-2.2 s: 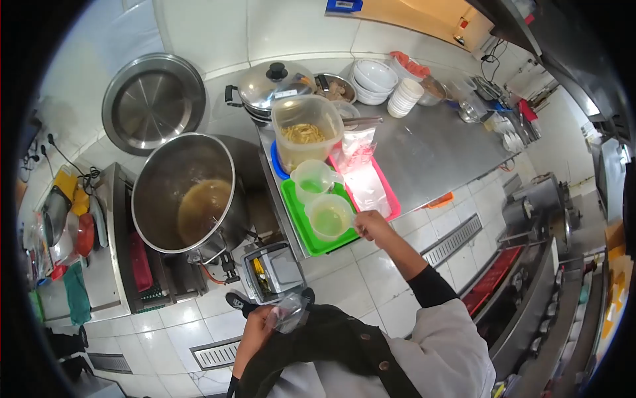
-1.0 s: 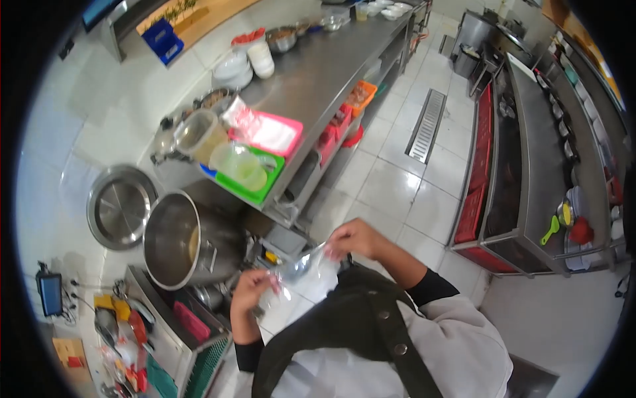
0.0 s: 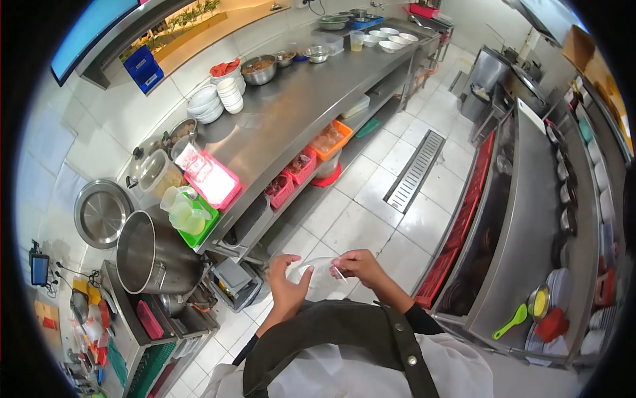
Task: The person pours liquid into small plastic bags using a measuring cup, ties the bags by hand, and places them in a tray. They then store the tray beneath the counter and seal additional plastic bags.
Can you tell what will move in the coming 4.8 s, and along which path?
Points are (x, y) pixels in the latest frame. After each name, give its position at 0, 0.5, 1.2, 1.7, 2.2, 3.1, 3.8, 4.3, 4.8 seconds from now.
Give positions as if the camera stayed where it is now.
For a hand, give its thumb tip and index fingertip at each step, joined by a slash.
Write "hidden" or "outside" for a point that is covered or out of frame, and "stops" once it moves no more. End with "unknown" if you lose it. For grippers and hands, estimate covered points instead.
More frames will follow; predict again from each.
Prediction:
small clear plastic bag: (318, 272) (277, 204) (256, 144) (263, 122) (261, 118) (256, 126) (256, 135) (232, 157) (203, 215)
left hand: (308, 268)/(298, 264) (285, 211)/(276, 215) (246, 140)/(248, 144) (253, 122)/(255, 124) (265, 121)/(261, 121) (254, 134)/(249, 136) (253, 137)/(253, 135) (231, 161)/(228, 154) (204, 225)/(200, 220)
right hand: (336, 261)/(334, 264) (277, 202)/(287, 204) (264, 148)/(267, 147) (271, 112)/(266, 115) (264, 118)/(255, 116) (261, 123)/(255, 117) (263, 135)/(255, 136) (238, 153)/(234, 156) (203, 207)/(195, 208)

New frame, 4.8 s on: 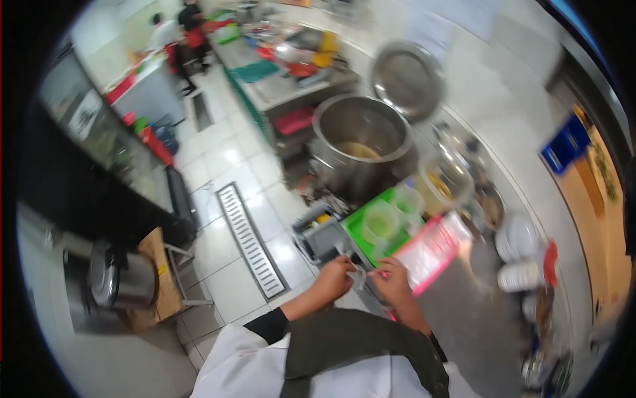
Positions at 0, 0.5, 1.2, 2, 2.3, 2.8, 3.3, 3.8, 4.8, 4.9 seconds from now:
small clear plastic bag: (361, 278) (354, 260) (381, 275) (472, 301) (474, 300) (472, 302) (466, 305) (460, 306) stops
translucent measuring cup with broth: (381, 225) (381, 225) (416, 248) (490, 323) (487, 320) (484, 320) stops
left hand: (347, 279)/(355, 272) (343, 263)/(351, 257) (375, 282)/(378, 269) (465, 306)/(471, 297) (467, 307)/(473, 298) (465, 308)/(470, 300) (460, 308)/(468, 300) (455, 308)/(463, 299) stops
right hand: (372, 277)/(374, 265) (383, 243)/(378, 242) (439, 261)/(438, 261) (492, 339)/(497, 340) (489, 336)/(492, 336) (486, 335)/(490, 337) (484, 338)/(488, 337) (485, 336)/(489, 334) (481, 333)/(487, 331) (481, 333)/(487, 331)

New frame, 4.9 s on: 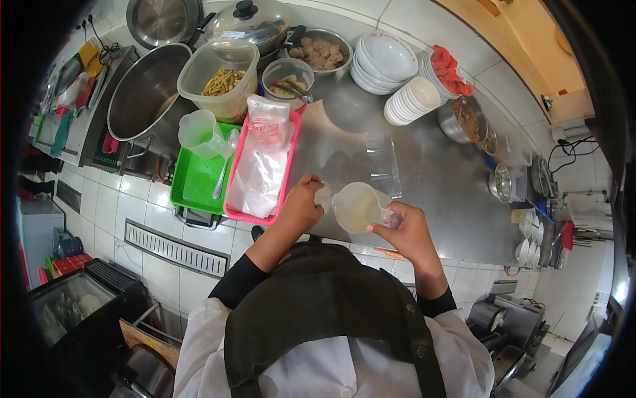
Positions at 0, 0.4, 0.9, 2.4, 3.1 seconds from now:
translucent measuring cup with broth: (358, 208) (360, 205) (317, 187) (185, 183) (185, 183)
left hand: (316, 206)/(322, 189) (315, 206)/(321, 189) (319, 197)/(324, 175) (314, 207)/(311, 197) (315, 202)/(312, 197)
right hand: (371, 228)/(381, 218) (375, 226)/(383, 218) (348, 215)/(354, 199) (329, 199)/(329, 199) (345, 197)/(338, 192)

